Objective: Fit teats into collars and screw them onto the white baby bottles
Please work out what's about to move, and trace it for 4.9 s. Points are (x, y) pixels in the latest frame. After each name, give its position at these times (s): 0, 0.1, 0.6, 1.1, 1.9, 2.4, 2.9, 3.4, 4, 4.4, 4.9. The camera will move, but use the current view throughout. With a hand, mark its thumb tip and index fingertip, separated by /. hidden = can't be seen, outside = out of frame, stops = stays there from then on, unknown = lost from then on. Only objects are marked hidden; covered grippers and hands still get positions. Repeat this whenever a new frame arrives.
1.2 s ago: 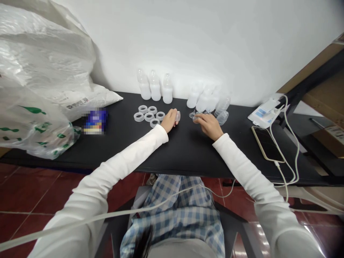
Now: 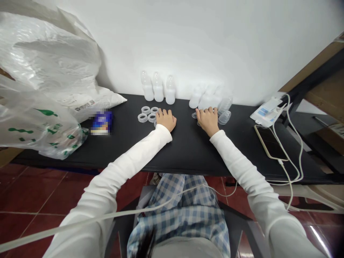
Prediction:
white baby bottle: (170, 95) (170, 95) (170, 95) (170, 95) (170, 95) (170, 95) (172, 92) (187, 103) (189, 114) (184, 113) (184, 111)
translucent collar ring: (170, 85) (170, 85) (170, 85) (170, 85) (170, 85) (170, 85) (171, 85) (198, 105) (200, 114) (195, 114) (194, 113)
clear bottle cap: (170, 80) (170, 80) (170, 80) (170, 80) (170, 80) (170, 80) (171, 80) (204, 105) (205, 115) (201, 115) (200, 113)
left hand: (172, 117)/(170, 114) (172, 117)/(170, 114) (173, 117)/(170, 114) (170, 117)/(170, 113) (169, 117)/(169, 113) (171, 104)/(166, 95) (176, 93)/(165, 87) (186, 109)/(186, 96) (193, 119)/(193, 105) (189, 121)/(189, 104) (187, 117)/(186, 103)
right hand: (196, 111)/(200, 114) (197, 111)/(199, 113) (196, 111)/(198, 111) (196, 112)/(197, 112) (198, 112)/(199, 112) (202, 113)/(203, 117) (202, 111)/(204, 117) (202, 110)/(201, 103) (208, 106)/(202, 111) (194, 114)/(195, 112) (192, 116)/(195, 105)

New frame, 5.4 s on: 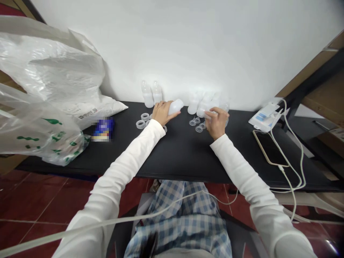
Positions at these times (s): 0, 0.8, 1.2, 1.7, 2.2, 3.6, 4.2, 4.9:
white baby bottle: (175, 107) (185, 101) stops
translucent collar ring: (207, 115) (209, 110) (202, 113) (195, 121) (189, 118) (179, 116) (180, 117) (190, 120)
clear silicone teat: hidden hidden hidden hidden (193, 118) (184, 115) (183, 116) (193, 121)
clear bottle cap: (212, 115) (213, 111) (207, 113) (200, 120) (196, 119) (230, 113) (224, 115) (224, 118)
left hand: (180, 113)/(173, 104) (187, 101)/(182, 96) (185, 108)/(187, 105) (196, 121)/(193, 122) (191, 113)/(183, 122) (179, 106)/(176, 116) (180, 108)/(176, 117) (191, 118)/(189, 120)
right hand: (206, 115)/(203, 112) (205, 111)/(214, 106) (200, 115)/(207, 107) (197, 117)/(198, 116) (190, 122)/(191, 113) (223, 109)/(232, 105) (218, 111)/(227, 111) (194, 123)/(194, 120)

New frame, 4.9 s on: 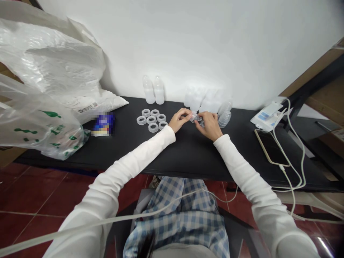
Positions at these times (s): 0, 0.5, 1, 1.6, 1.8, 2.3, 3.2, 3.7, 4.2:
white baby bottle: (160, 95) (160, 95) (160, 95) (160, 95) (160, 95) (160, 95) (161, 90) (166, 91) (190, 109)
translucent collar ring: (192, 118) (192, 120) (184, 118) (171, 113) (168, 112) hidden hidden hidden (161, 111)
clear silicone teat: (196, 118) (195, 120) (194, 120) (192, 124) stops
clear bottle cap: (158, 80) (158, 80) (158, 80) (158, 80) (158, 80) (158, 80) (159, 80) (165, 80) (205, 103)
translucent collar ring: (159, 86) (159, 86) (159, 86) (159, 86) (159, 86) (159, 86) (160, 85) (165, 85) (199, 105)
left hand: (193, 115)/(191, 118) (196, 123)/(195, 114) (184, 107)/(186, 118) (173, 112)/(172, 111) (170, 113)/(167, 112) (177, 118)/(170, 110) (166, 95)/(154, 86) (169, 98)/(161, 89) (188, 115)/(187, 105)
right hand: (195, 121)/(196, 117) (196, 123)/(197, 123) (196, 122)/(194, 120) (198, 124)/(191, 124) (197, 125)/(191, 124) (197, 124)/(190, 121) (188, 132)/(188, 138) (189, 132)/(188, 138) (208, 119)/(209, 110)

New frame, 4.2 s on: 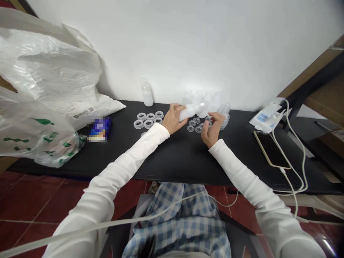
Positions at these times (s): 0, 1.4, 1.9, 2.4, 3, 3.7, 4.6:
white baby bottle: (188, 112) (179, 114) (171, 113) (168, 111) (165, 108) (168, 109) (173, 115)
clear bottle cap: (203, 106) (196, 117) (193, 118) (229, 108) (226, 112) hidden (231, 115)
translucent collar ring: (197, 108) (189, 116) (183, 115) (180, 111) (177, 107) (181, 111) (186, 120)
clear silicone teat: hidden hidden (188, 115) (185, 111) (182, 106) (187, 112) (191, 122)
left hand: (186, 117)/(185, 108) (176, 101)/(176, 110) (166, 102)/(167, 106) unknown
right hand: (206, 122)/(208, 113) (190, 118)/(193, 111) (191, 120)/(187, 121) (221, 107)/(228, 96) (220, 117)/(228, 108) (211, 111)/(211, 106) (188, 123)/(190, 120)

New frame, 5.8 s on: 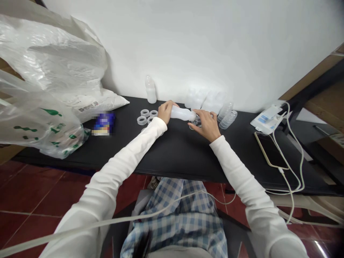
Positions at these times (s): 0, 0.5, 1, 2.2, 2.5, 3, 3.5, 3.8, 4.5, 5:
white baby bottle: (181, 114) (182, 114) (181, 113) (186, 103) stops
translucent collar ring: (193, 117) (195, 116) (193, 116) (209, 115) (208, 115) (203, 114) (188, 117) (187, 119) (178, 123) (174, 125)
clear silicone teat: (197, 118) (197, 118) (197, 118) (213, 116) (211, 116) (207, 116) (193, 119) (192, 121) (203, 113) (210, 117)
left hand: (171, 101)/(177, 109) (173, 103)/(177, 111) (171, 101)/(176, 108) (184, 110)/(180, 104) (185, 111)/(181, 104) (184, 112)/(182, 105) (190, 118)/(190, 115) (189, 115)/(187, 118) (181, 123)/(177, 122) (176, 130)/(176, 123)
right hand: (190, 121)/(192, 110) (198, 117)/(193, 114) (188, 123)/(192, 109) (203, 113)/(212, 109) (201, 112)/(209, 111) (199, 114)/(204, 109) (190, 123)/(191, 116) (190, 123)/(189, 119) (202, 115)/(201, 110) (207, 113)/(208, 116)

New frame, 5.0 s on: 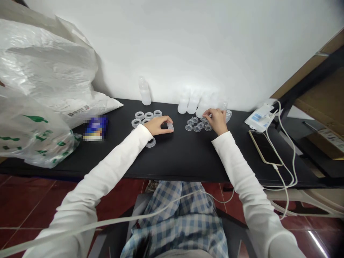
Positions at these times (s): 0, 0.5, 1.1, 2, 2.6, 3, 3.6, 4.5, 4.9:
white baby bottle with cap: (145, 91) (145, 91) (145, 91) (145, 91) (145, 91) (145, 91) (145, 91) (145, 91) (152, 89)
translucent collar ring: (170, 126) (169, 128) (169, 129) (169, 129) (167, 129) (167, 129) (155, 122) (155, 118) (155, 118)
clear silicone teat: (206, 117) (204, 117) (204, 117) (211, 113) (218, 124) hidden hidden hidden hidden
left hand: (172, 131)/(172, 125) (170, 133)/(170, 126) (170, 133)/(169, 126) (169, 133)/(168, 127) (164, 138)/(166, 126) (168, 139)/(172, 128) (162, 124)/(161, 117) (152, 101)/(134, 86) (158, 97)/(148, 90)
right hand: (203, 113)/(204, 116) (202, 116)/(201, 114) (202, 117)/(201, 115) (208, 114)/(206, 109) (219, 127)/(216, 126) unknown

